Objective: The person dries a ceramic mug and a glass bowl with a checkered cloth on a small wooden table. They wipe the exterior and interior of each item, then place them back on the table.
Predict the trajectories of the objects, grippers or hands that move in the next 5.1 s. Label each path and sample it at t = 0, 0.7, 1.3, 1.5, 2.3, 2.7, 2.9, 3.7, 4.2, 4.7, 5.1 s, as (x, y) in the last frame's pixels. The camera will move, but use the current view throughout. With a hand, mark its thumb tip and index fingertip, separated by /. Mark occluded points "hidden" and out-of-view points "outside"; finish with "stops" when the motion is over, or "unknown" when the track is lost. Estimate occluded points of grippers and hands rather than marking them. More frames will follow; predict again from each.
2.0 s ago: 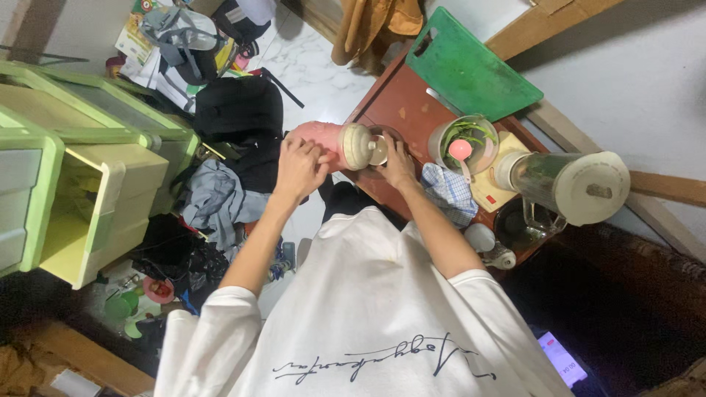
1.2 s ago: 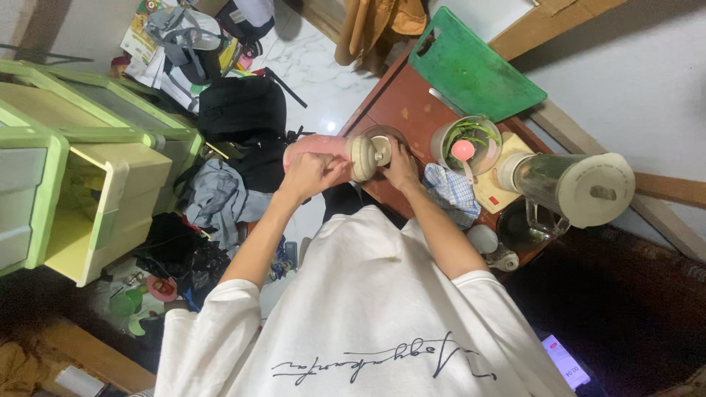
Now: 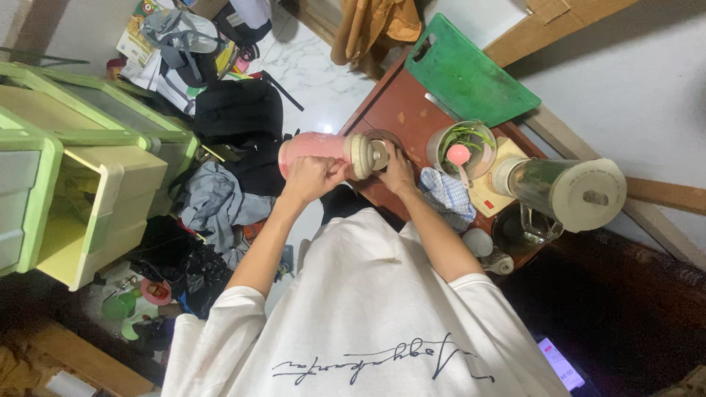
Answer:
pink teapot with cream lid: (327, 156) (326, 157) (353, 124) (371, 107) (391, 88) stops
left hand: (344, 169)/(330, 174) (344, 170)/(331, 175) (311, 120)/(315, 133) (322, 88)/(320, 100) (356, 58)/(355, 50) (321, 101)/(327, 103) (328, 117)/(335, 126) (320, 152)/(318, 152) (346, 191)/(346, 190) (381, 184)/(382, 185) (374, 193)/(370, 193)
right hand: (373, 172)/(386, 139) (372, 173)/(385, 139) (391, 147)/(414, 115) (407, 117)/(418, 90) (426, 80)/(440, 70) (399, 124)/(400, 114) (383, 132)/(388, 129) (401, 159)/(397, 162) (395, 241)/(394, 235) (427, 206)/(437, 202) (439, 186)/(438, 180)

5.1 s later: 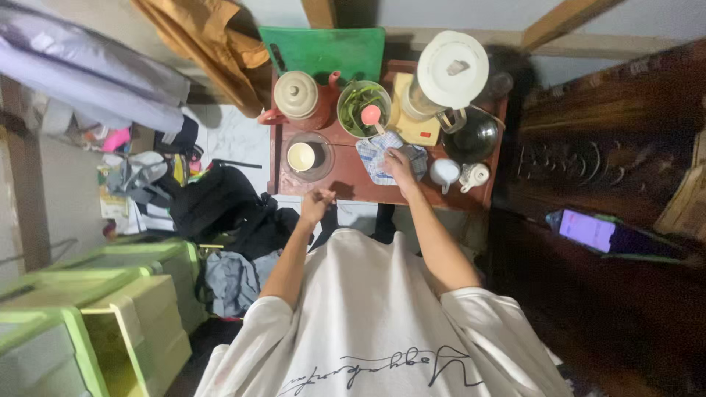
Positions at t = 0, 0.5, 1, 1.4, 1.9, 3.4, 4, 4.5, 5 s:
blue and white checkered cloth: (386, 158) (353, 203) (332, 225) (371, 226) (480, 96) outside stops
smoky clear glass bowl: (470, 135) (470, 135) (470, 135) (470, 135) hidden (450, 90) (460, 92) (445, 126) (410, 154)
left hand: (336, 192)/(334, 194) (315, 207)/(318, 198) (309, 218)/(326, 216) (336, 201)/(356, 207) (421, 111)/(436, 99) (441, 98)/(435, 95) (440, 98)/(438, 87) (424, 132)/(421, 114) (395, 167)/(382, 146)
right hand: (384, 151)/(385, 146) (372, 210)/(362, 217) (344, 224)/(344, 228) (369, 254)/(381, 251) (511, 128)/(511, 116) (471, 95)/(481, 94) (487, 107)/(487, 109) (483, 149)/(492, 137) (510, 196)/(503, 201)

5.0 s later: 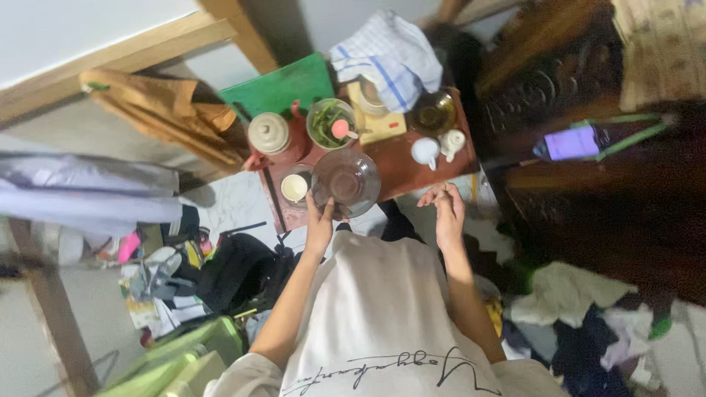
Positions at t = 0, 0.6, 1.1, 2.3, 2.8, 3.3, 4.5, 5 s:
blue and white checkered cloth: (386, 60) (386, 60) (427, 133) (179, 373) outside outside outside (188, 385)
smoky clear glass bowl: (345, 183) (359, 191) (354, 207) (250, 313) (237, 309) (240, 310) (245, 306) (230, 313)
left hand: (332, 200)/(317, 185) (346, 213)/(331, 202) (336, 229)/(327, 219) (229, 348)/(214, 341) (212, 346)/(203, 335) (215, 348)/(207, 335) (217, 340)/(207, 327) (211, 349)/(200, 338)
right hand: (441, 192)/(436, 198) (449, 87)/(461, 72) (464, 99)/(469, 101) (239, 323)/(230, 318) (255, 350)/(253, 343) (253, 358)/(244, 350) (256, 342)/(248, 332) (252, 325)/(239, 304)

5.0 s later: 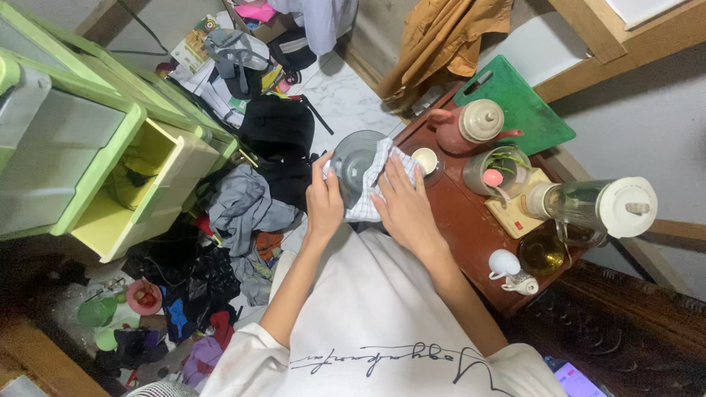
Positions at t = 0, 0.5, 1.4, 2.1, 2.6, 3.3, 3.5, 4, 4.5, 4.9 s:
blue and white checkered cloth: (386, 182) (378, 190) (374, 187) (353, 202) (371, 203) (438, 232) (465, 235) (440, 224) (447, 212) (450, 219)
smoky clear glass bowl: (363, 170) (365, 182) (358, 182) (339, 195) (357, 197) (429, 216) (443, 224) (424, 218) (426, 206) (421, 211)
left hand: (330, 170)/(331, 154) (339, 181)/(339, 163) (333, 180)/(334, 162) (306, 191)/(309, 176) (327, 188)/(331, 173) (410, 187)/(417, 178) (419, 204)/(424, 190) (392, 204)/(396, 191) (390, 196)/(394, 185) (386, 208)/(386, 193)
right hand: (372, 198)/(381, 176) (358, 198)/(362, 163) (359, 186)/(362, 154) (339, 205)/(333, 177) (365, 213)/(364, 186) (412, 235)/(414, 210) (443, 230)/(448, 201) (429, 224)/(428, 198) (430, 254)/(413, 233) (445, 223)/(437, 195)

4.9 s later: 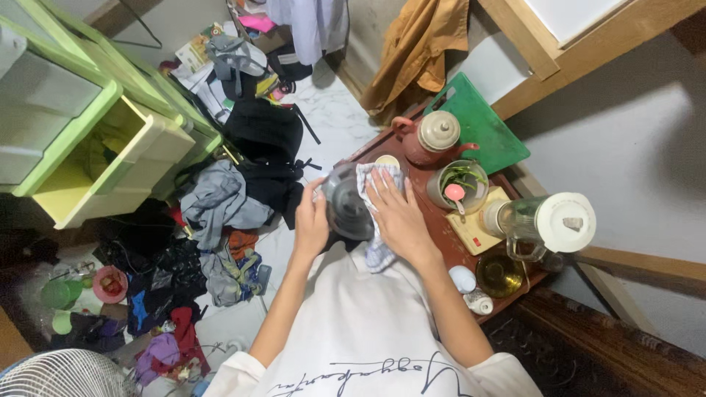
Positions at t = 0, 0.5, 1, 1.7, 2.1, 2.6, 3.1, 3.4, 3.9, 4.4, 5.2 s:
blue and white checkered cloth: (378, 210) (370, 204) (387, 196) (375, 197) (386, 195) (386, 203) (385, 204) (386, 207) (400, 212) (391, 211) (373, 217)
smoky clear glass bowl: (355, 202) (352, 192) (367, 198) (359, 206) (368, 208) (382, 190) (368, 192) (385, 189) (386, 205) (383, 200) (361, 199)
left hand: (319, 195)/(324, 182) (314, 179)/(322, 167) (337, 179)/(345, 170) (337, 172)/(348, 169) (344, 177)/(355, 170) (346, 171)/(354, 161) (332, 180)/(337, 167) (345, 172)/(353, 162) (363, 185)/(372, 177) (355, 175)/(364, 170) (330, 177)/(337, 166)
right hand: (373, 213)/(368, 186) (373, 218)/(364, 191) (362, 231)/(345, 208) (356, 233)/(338, 208) (386, 209)/(374, 181) (366, 240)/(351, 210) (382, 216)/(375, 193) (368, 224)/(358, 198) (381, 201)/(387, 165) (366, 225)/(359, 198) (370, 229)/(363, 202)

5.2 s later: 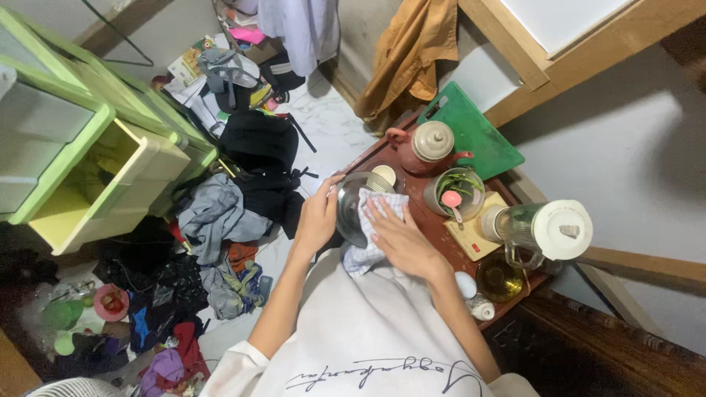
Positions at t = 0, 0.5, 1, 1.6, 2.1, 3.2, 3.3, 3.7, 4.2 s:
blue and white checkered cloth: (377, 226) (386, 234) (375, 234) (386, 230) (377, 224) (376, 233) (374, 223) (360, 219) (379, 218)
smoky clear glass bowl: (365, 210) (374, 228) (373, 217) (376, 219) (374, 204) (370, 216) (371, 201) (376, 193) (375, 202)
left hand: (334, 189)/(340, 177) (351, 209)/(356, 202) (342, 195)/(350, 188) (352, 194)/(358, 188) (345, 182)/(350, 174) (345, 196)/(352, 187) (338, 190)/(342, 179) (339, 179)/(343, 170) (345, 191)/(350, 180)
right hand: (375, 238)/(367, 212) (369, 234)/(365, 204) (355, 246)/(349, 221) (368, 227)/(366, 200) (378, 237)/(378, 214) (366, 224)/(367, 194) (372, 219)/(374, 188) (362, 251)/(357, 219) (374, 212)/(387, 175)

